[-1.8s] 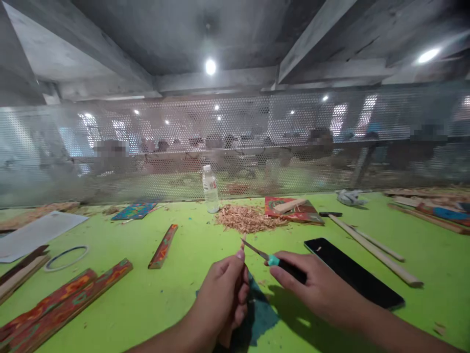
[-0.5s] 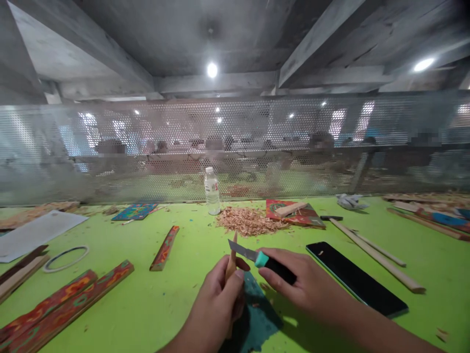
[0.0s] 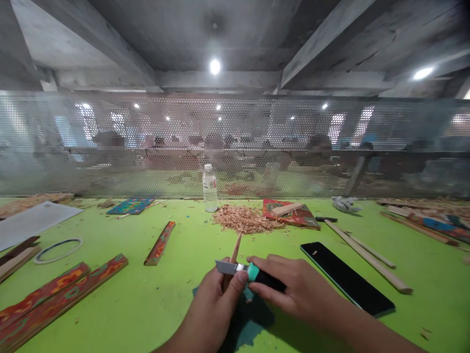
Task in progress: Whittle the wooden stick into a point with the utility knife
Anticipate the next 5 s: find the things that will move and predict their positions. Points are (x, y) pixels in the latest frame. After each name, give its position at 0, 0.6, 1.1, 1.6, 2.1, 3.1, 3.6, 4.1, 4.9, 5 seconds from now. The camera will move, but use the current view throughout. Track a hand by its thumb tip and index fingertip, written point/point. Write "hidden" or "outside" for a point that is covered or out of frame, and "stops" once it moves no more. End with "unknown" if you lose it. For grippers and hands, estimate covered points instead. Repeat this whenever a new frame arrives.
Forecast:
pointed wooden stick: (232, 263) (227, 266) (228, 268) (230, 267) (226, 271) (229, 271) (231, 271) (234, 267) (233, 274) (232, 274)
black and teal utility knife: (261, 277) (260, 272) (264, 268) (261, 277) (268, 260) (261, 279) (268, 257) (268, 257) (263, 277) (263, 277)
left hand: (250, 268)/(243, 289) (249, 259)/(240, 278) (248, 261)/(242, 280) (254, 264)/(240, 318) (244, 261)/(243, 295) (247, 262)/(238, 321) (249, 266)/(243, 287) (245, 262)/(248, 282) stops
right hand: (253, 286)/(245, 267) (252, 279)/(247, 256) (256, 277)/(247, 258) (252, 286)/(244, 263) (257, 266)/(252, 250) (251, 287)/(246, 262) (257, 258)/(255, 262) (256, 257)/(255, 265) (253, 287)/(247, 270) (253, 286)/(246, 266)

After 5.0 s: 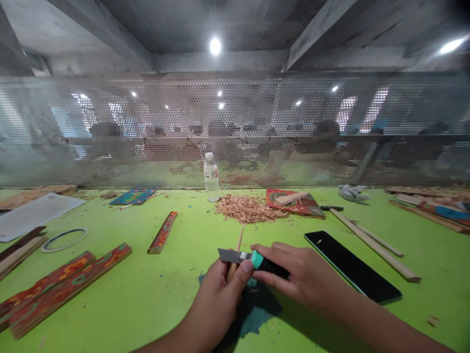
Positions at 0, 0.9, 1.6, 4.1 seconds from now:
pointed wooden stick: (234, 263) (236, 262) (234, 262) (214, 256)
black and teal utility knife: (266, 265) (278, 245) (280, 239) hidden
maroon sandpaper with teal back: (251, 306) (251, 306) (251, 306) (236, 294)
left hand: (255, 258)/(250, 271) (258, 263)/(247, 276) (253, 260)/(245, 274) (220, 289)/(208, 272)
right hand: (256, 274)/(248, 254) (260, 244)/(270, 256) (263, 240)/(275, 250) unknown

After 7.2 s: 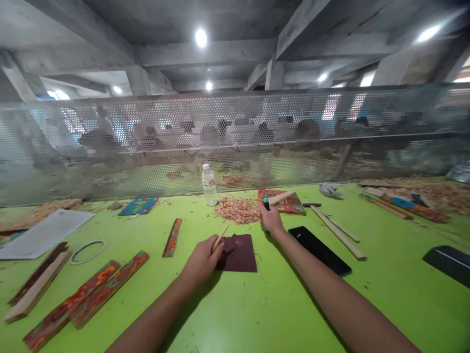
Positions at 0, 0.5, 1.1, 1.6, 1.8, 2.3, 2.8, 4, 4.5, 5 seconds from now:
pointed wooden stick: (217, 241) (216, 240) (218, 293) (222, 296) (223, 299) (225, 301) (227, 303) (226, 300) (227, 309) (231, 310)
black and teal utility knife: hidden (273, 234) (282, 313) (282, 310) (278, 311) (279, 314) (278, 314) (280, 312) (273, 313) (265, 333)
left hand: (229, 251)/(226, 243) (227, 242)/(224, 243) (228, 298)/(223, 294) (233, 302)/(235, 305) (234, 305)/(236, 307) (234, 309)/(237, 304) (238, 311)/(239, 302) (227, 303)/(235, 309) (242, 316)/(239, 306) (255, 332)/(243, 323)

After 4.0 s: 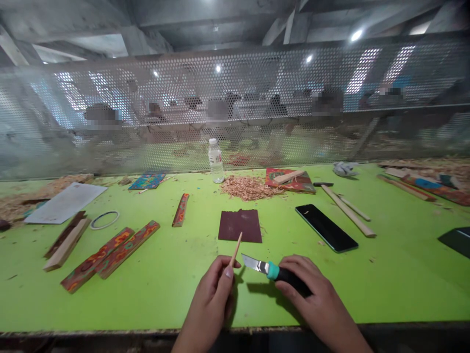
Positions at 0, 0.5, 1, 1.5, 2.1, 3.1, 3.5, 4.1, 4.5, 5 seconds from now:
pointed wooden stick: (231, 263) (232, 270) (236, 270) (238, 273) (234, 271) stops
black and teal utility knife: (282, 275) (275, 276) (267, 290) (268, 290) (278, 278) (267, 290) (269, 285) (277, 275) (268, 289) (268, 286)
left hand: (233, 265)/(240, 271) (246, 276)/(243, 268) (258, 289)/(247, 281) (255, 284)/(245, 296) (250, 279)/(240, 288) (252, 286)/(242, 288) (250, 276)/(244, 285) (247, 273)/(236, 287) (251, 281)/(239, 290) (247, 276)/(239, 286)
right hand: (276, 279)/(276, 272) (271, 282)/(268, 267) (260, 298)/(257, 283) (261, 299)/(258, 278) (273, 284)/(270, 266) (261, 297)/(258, 277) (263, 293)/(260, 272) (272, 281)/(269, 263) (261, 296)/(258, 276) (260, 293)/(258, 272)

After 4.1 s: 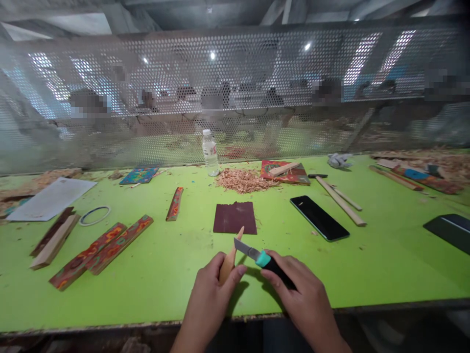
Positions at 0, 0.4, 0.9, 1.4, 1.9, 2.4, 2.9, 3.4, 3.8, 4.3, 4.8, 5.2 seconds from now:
black and teal utility knife: (271, 265) (262, 279) (262, 276) (272, 268) (264, 283) (274, 273) (264, 283) (265, 277) (270, 271) (270, 271) (282, 266) (270, 273)
left hand: (242, 265)/(231, 278) (245, 272)/(234, 281) (242, 267)/(234, 277) (247, 273)/(231, 286) (249, 282)/(239, 293) (244, 271)/(232, 289) (249, 279)/(237, 293) (238, 275)/(236, 282) (237, 271)/(232, 284) (239, 270)/(231, 285) (238, 271)/(232, 283) (240, 270)/(236, 285)
right hand: (266, 271)/(264, 254) (255, 286)/(253, 266) (255, 283)/(253, 263) (267, 275)/(264, 255) (258, 292)/(252, 270) (266, 280)/(263, 258) (257, 291)/(253, 270) (258, 285)/(255, 264) (262, 276)/(262, 257) (262, 276)/(262, 256) (274, 267)/(272, 252) (263, 280)/(261, 259)

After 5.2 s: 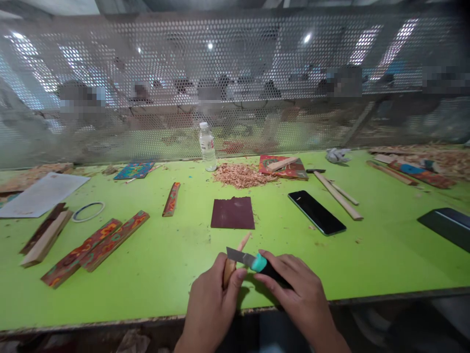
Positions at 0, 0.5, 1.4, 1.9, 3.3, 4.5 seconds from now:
pointed wooden stick: (231, 263) (231, 261) (226, 258) (226, 260) (208, 262) (208, 261)
black and teal utility knife: (267, 268) (285, 264) (280, 261) (276, 262) stops
left hand: (237, 265)/(234, 279) (236, 262)/(229, 286) (234, 260)/(227, 282) (240, 264)/(232, 277) (204, 245)/(216, 252) (203, 244)/(216, 246)
right hand: (261, 274)/(258, 253) (275, 265)/(273, 248) (272, 263)/(271, 249) (268, 264)/(267, 250) unknown

